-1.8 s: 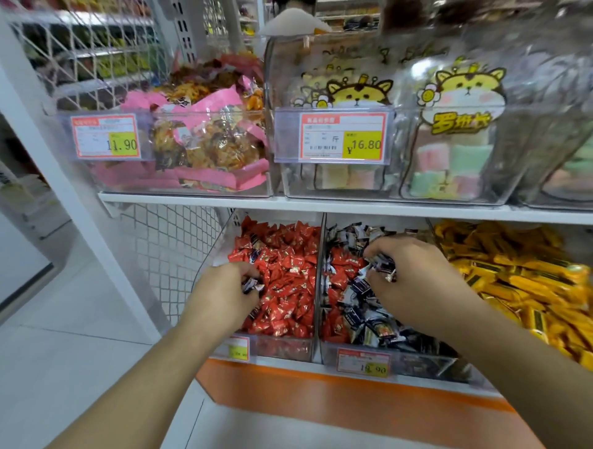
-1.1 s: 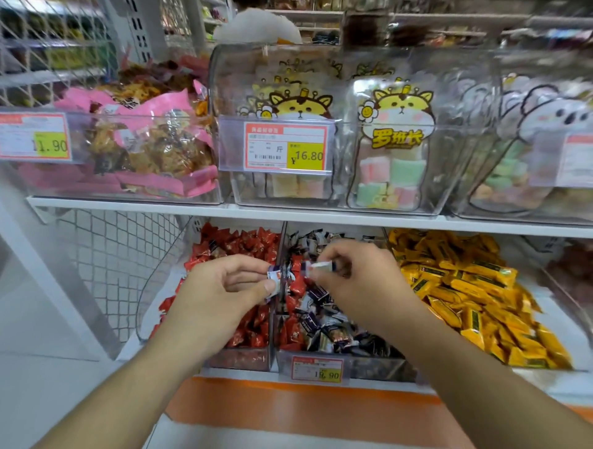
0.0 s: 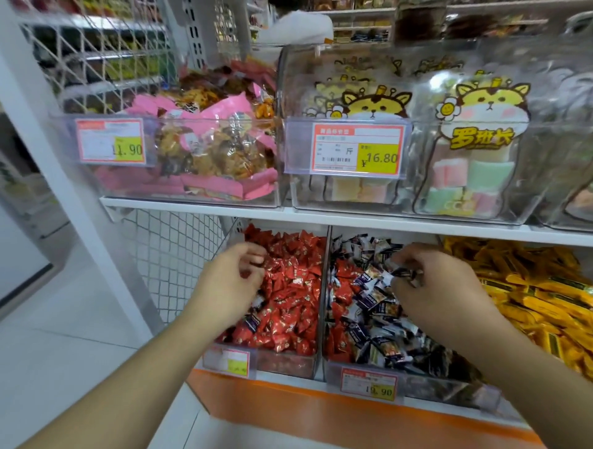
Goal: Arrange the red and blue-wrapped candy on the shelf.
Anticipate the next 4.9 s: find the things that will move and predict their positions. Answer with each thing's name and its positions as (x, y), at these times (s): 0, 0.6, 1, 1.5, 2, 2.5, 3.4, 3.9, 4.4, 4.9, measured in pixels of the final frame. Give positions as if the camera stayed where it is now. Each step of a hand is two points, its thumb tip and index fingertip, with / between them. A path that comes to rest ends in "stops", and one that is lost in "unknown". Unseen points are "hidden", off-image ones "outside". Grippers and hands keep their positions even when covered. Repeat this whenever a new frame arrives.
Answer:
blue and white wrapped candy: hidden hidden (263, 262) (270, 258) (379, 274) hidden hidden hidden hidden hidden
blue and white wrapped candy: hidden hidden hidden hidden (335, 299) (346, 289) hidden hidden hidden hidden
blue and white wrapped candy: hidden hidden hidden hidden hidden hidden (223, 296) (232, 297) (266, 269) hidden
blue and white wrapped candy: (252, 321) (252, 321) (252, 321) (252, 321) (252, 321) (252, 321) (252, 321) (252, 321) (252, 321) (255, 307)
left hand: (260, 270)/(268, 254) (247, 267)/(264, 252) (259, 266)/(272, 250) (253, 254)/(259, 256) (341, 303)/(341, 292) (336, 287)/(341, 269) (211, 290)/(215, 248) (215, 288)/(218, 254) (217, 288)/(225, 261) (262, 314)/(267, 295)
right hand: (395, 275)/(390, 256) (381, 280)/(376, 276) (384, 283)/(377, 279) (381, 283)/(373, 279) (370, 277)/(379, 290) (347, 300)/(354, 305) (241, 299)/(228, 289) (241, 312)/(234, 304) (265, 274)/(261, 267) (389, 276)/(385, 252)

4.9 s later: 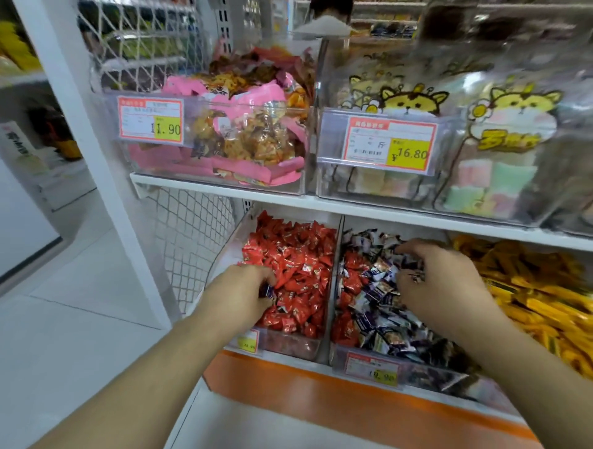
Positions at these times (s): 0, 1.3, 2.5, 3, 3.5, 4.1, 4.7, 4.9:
blue and white wrapped candy: (266, 291) (358, 291) hidden hidden hidden hidden hidden hidden
blue and white wrapped candy: hidden hidden (272, 293) (270, 295) (266, 282) (339, 277) hidden hidden
blue and white wrapped candy: hidden hidden hidden hidden hidden (315, 271) (350, 268) (349, 285)
left hand: (273, 297)/(279, 280) (363, 284)/(352, 263) (269, 296)/(276, 288) (267, 297)/(274, 296) (273, 283)/(275, 283) (335, 274)/(339, 270) (347, 288)/(344, 266) (357, 296)/(351, 279)
right hand: (399, 269)/(397, 246) (363, 297)/(365, 287) (382, 285)/(372, 277) (384, 288)/(373, 279) (384, 287)/(371, 279) (342, 283)/(345, 277) (376, 267)/(372, 254) (352, 289)/(356, 286)

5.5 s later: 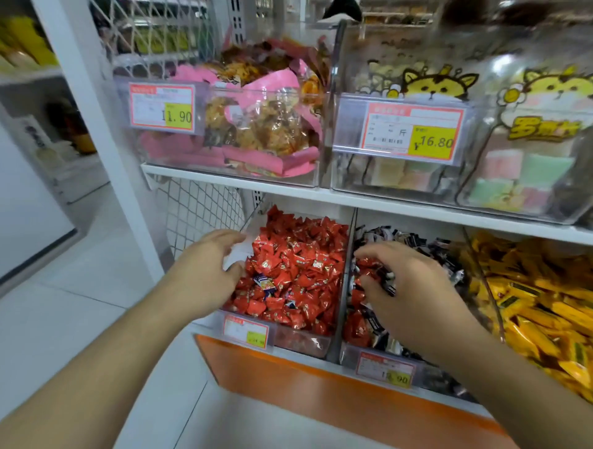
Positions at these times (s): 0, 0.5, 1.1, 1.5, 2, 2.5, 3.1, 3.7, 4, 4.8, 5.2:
blue and white wrapped candy: hidden hidden hidden hidden hidden hidden hidden hidden hidden (284, 284) (305, 269)
left hand: (240, 261)/(246, 232) (231, 257)/(243, 229) (264, 273)/(275, 257) (267, 294)/(275, 289) (275, 258)/(279, 265) (275, 258)/(273, 266) (294, 262)/(299, 260) (315, 313)/(312, 292) (299, 279)/(295, 267) (276, 288)/(281, 284) (297, 278)/(300, 268)
right hand: (363, 277)/(353, 251) (274, 293)/(257, 277) (426, 257)/(426, 240) (410, 275)/(403, 259) (392, 282)/(383, 262) (376, 287)/(366, 265) (414, 260)/(428, 218) (343, 296)/(330, 261) (346, 295)/(332, 262) (349, 293)/(333, 264) (346, 293)/(332, 256)

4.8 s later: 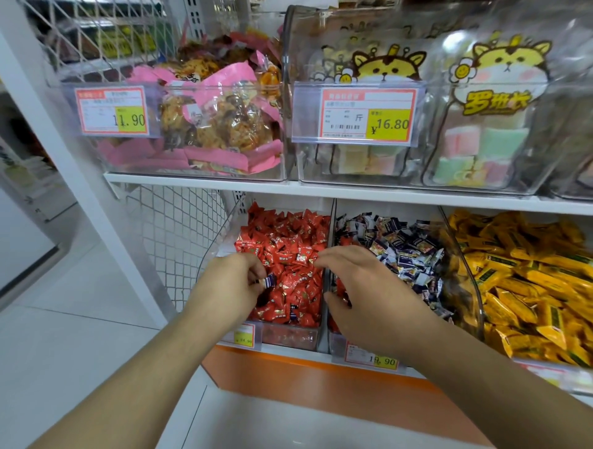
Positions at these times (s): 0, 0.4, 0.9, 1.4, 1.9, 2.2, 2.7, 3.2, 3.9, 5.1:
blue and white wrapped candy: (268, 281) (284, 264) (310, 266) hidden hidden hidden hidden hidden hidden hidden
blue and white wrapped candy: hidden hidden hidden hidden (290, 310) (290, 310) (290, 310) (290, 310) (347, 247) hidden
left hand: (260, 286)/(264, 281) (277, 274)/(278, 264) (291, 279)/(289, 265) (294, 290)/(298, 274) (290, 288)/(289, 278) (259, 261)/(263, 247) (276, 302)/(281, 292) (270, 290)/(277, 296) (317, 255)/(321, 253) (297, 298)/(293, 284)
right hand: (329, 283)/(312, 256) (326, 284)/(310, 248) (313, 272)/(320, 267) (364, 261)/(366, 220) (320, 286)/(308, 260) (322, 285)/(309, 261) (325, 285)/(312, 264) (326, 285)/(312, 266) (344, 258)/(340, 225) (346, 276)/(334, 250)

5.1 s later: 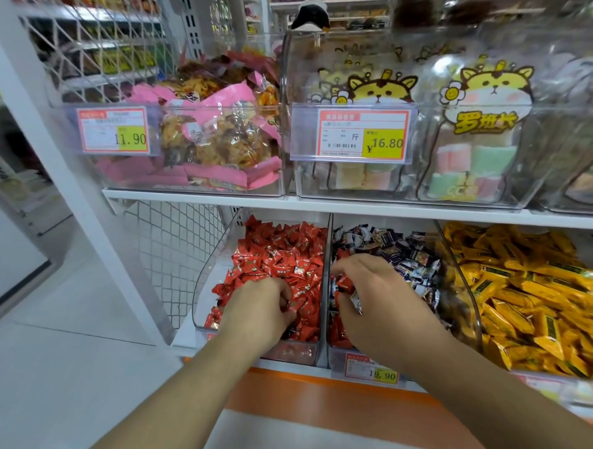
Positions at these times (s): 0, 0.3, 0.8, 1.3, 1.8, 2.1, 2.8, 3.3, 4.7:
blue and white wrapped candy: hidden (288, 318) (288, 318) (291, 322) (331, 285) hidden hidden hidden hidden
left hand: (295, 311)/(292, 297) (273, 294)/(275, 289) (284, 311)/(294, 297) (283, 315)/(284, 314) (322, 296)/(316, 279) (279, 286)/(284, 278) (277, 321)/(290, 320) (284, 323)/(287, 320) (283, 338)/(290, 326)
right hand: (344, 290)/(332, 264) (344, 292)/(331, 267) (335, 296)/(320, 267) (336, 298)/(322, 271) (322, 296)/(318, 279) (381, 248)/(395, 225) (321, 304)/(307, 293) (321, 302)/(309, 299) (331, 293)/(312, 271)

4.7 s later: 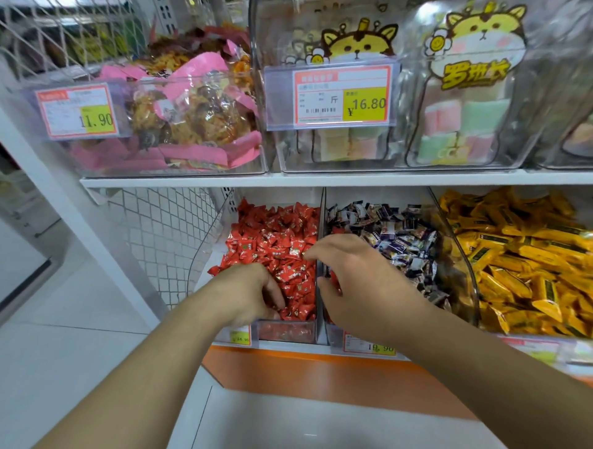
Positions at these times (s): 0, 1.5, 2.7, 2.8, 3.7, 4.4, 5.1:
yellow wrapped candy bar: hidden hidden hidden hidden (266, 313) (266, 308) (342, 272)
left hand: (280, 318)/(287, 306) (283, 302)/(288, 305) (271, 309)/(286, 307) (267, 308)/(284, 310) (263, 310)/(271, 303) (262, 298)/(264, 298) (332, 257)/(332, 249)
right hand: (324, 271)/(305, 250) (326, 273)/(310, 261) (306, 301)/(290, 301) (313, 299)/(306, 311) (317, 298)/(318, 313) (317, 297)/(314, 312) (349, 278)/(341, 260)

